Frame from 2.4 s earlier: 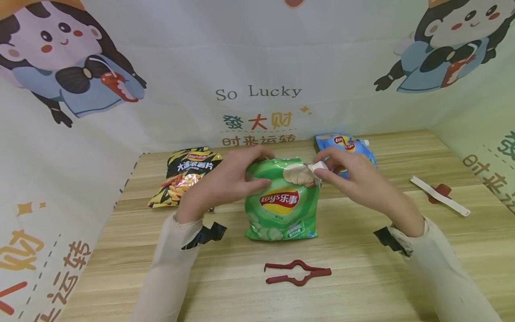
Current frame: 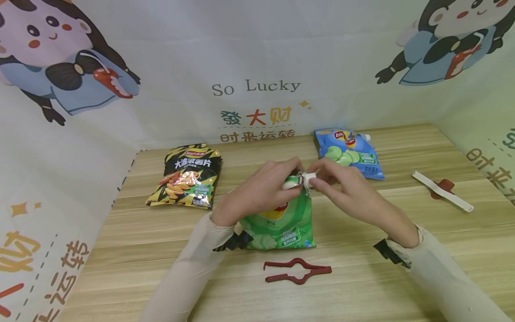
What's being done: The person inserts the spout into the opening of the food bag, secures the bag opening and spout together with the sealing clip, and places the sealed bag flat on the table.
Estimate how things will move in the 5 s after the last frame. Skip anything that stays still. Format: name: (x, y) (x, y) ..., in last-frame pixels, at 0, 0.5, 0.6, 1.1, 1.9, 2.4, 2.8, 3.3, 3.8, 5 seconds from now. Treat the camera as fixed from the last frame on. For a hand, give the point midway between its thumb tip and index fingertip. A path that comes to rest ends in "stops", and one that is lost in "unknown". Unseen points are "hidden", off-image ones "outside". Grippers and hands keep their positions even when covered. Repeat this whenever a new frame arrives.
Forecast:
green Lay's chip bag: (278, 216) (278, 215) (276, 214) (265, 212) (256, 213) (256, 213) (254, 213) (254, 213) (257, 212) (266, 216)
white capped spout: (309, 180) (305, 177) (304, 176) (292, 175) (283, 175) (283, 176) (282, 176) (282, 175) (281, 170) (292, 174)
red sealing clip: (299, 271) (299, 271) (299, 271) (299, 271) (292, 271) (296, 271) (307, 251) (322, 201) (293, 192) (282, 169)
left hand: (294, 181) (290, 179) (290, 178) (278, 177) (269, 177) (269, 177) (267, 176) (268, 176) (265, 173) (276, 173)
right hand: (300, 177) (305, 176) (308, 183) (310, 223) (289, 273) (293, 270) (303, 257) (315, 212) (285, 198) (283, 174)

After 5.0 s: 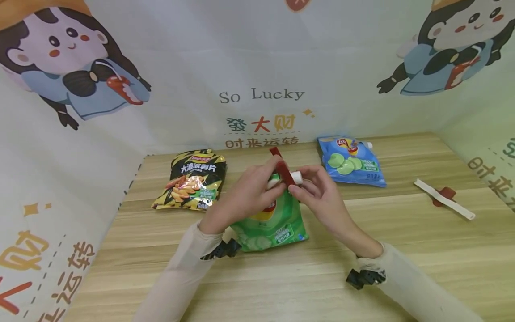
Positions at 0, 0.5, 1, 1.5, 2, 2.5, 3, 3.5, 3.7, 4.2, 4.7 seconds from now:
green Lay's chip bag: (270, 219) (271, 218) (272, 219) (270, 221) (269, 221) (268, 223) (261, 224) (258, 218) stops
white capped spout: (295, 178) (296, 175) (295, 176) (296, 180) (297, 181) (298, 182) (295, 187) stops
red sealing clip: (286, 174) (288, 176) (287, 176) (285, 174) (285, 173) (289, 179) (286, 182) stops
left hand: (280, 177) (280, 176) (280, 176) (281, 178) (282, 179) (281, 176) (278, 174) (265, 179) (269, 182) (275, 180) (273, 176)
right hand: (287, 178) (290, 183) (290, 184) (286, 182) (287, 181) (285, 181) (280, 185) stops

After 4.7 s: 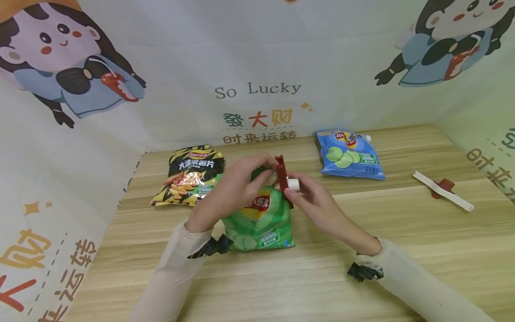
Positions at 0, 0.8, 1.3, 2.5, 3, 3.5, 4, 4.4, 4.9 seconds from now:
green Lay's chip bag: (257, 213) (260, 213) (255, 211) (262, 215) (261, 219) stops
red sealing clip: (283, 180) (283, 180) (281, 181) (286, 184) (286, 187) (286, 191) (290, 195) stops
left hand: (270, 172) (270, 164) (262, 171) (277, 173) (278, 174) (278, 177) (283, 182) (283, 180) (282, 176)

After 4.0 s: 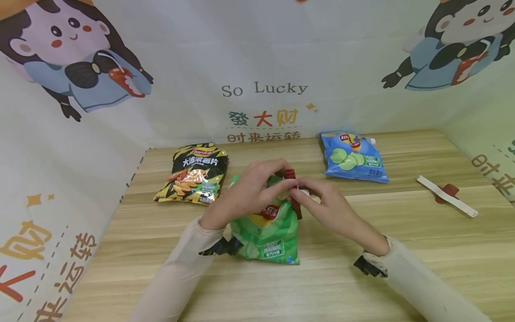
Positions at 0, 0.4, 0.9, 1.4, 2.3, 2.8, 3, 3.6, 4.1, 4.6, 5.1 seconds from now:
green Lay's chip bag: (266, 223) (265, 219) (266, 219) (265, 216) (265, 217) (270, 214) (270, 215) (270, 208) (274, 186) (283, 164) (288, 165)
white capped spout: (303, 192) (301, 191) (300, 189) (298, 187) (303, 190) (310, 190) (310, 188) (304, 175) (306, 153) (312, 137) (313, 141)
red sealing clip: (295, 195) (293, 193) (294, 194) (287, 186) (292, 187) (301, 185) (299, 184) (296, 175) (299, 154) (304, 136) (307, 141)
left hand: (287, 181) (288, 179) (287, 175) (278, 170) (260, 165) (240, 195) (246, 213) (247, 212) (251, 190) (259, 169) (264, 167)
right hand: (281, 187) (280, 184) (280, 182) (283, 196) (286, 204) (292, 203) (292, 203) (294, 230) (299, 207) (304, 183) (307, 179)

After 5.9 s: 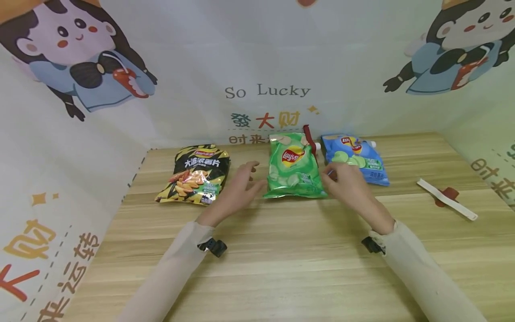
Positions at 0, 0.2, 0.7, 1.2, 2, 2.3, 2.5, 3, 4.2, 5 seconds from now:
black and yellow chip bag: (196, 174) (196, 174) (196, 174) (198, 175) (207, 186) (209, 186) (210, 183) (215, 177) (279, 189) (298, 213)
left hand: (256, 171) (247, 175) (214, 165) (181, 168) (186, 175) (188, 178) (190, 181) (193, 174) (247, 187) (267, 204)
right hand: (310, 175) (298, 176) (251, 167) (228, 185) (231, 190) (229, 191) (228, 190) (235, 181) (301, 189) (315, 210)

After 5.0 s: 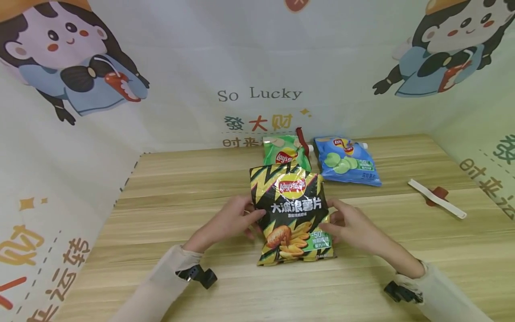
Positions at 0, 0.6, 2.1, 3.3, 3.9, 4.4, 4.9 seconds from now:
white sealing clip with red spout: (437, 198) (437, 198) (428, 194) (337, 196) (309, 181) (309, 186) (305, 182)
left hand: (261, 206) (254, 200) (286, 201) (301, 193) (275, 188) (276, 190) (275, 178)
right hand: (309, 212) (349, 192) (405, 194) (319, 186) (297, 180) (297, 185) (293, 180)

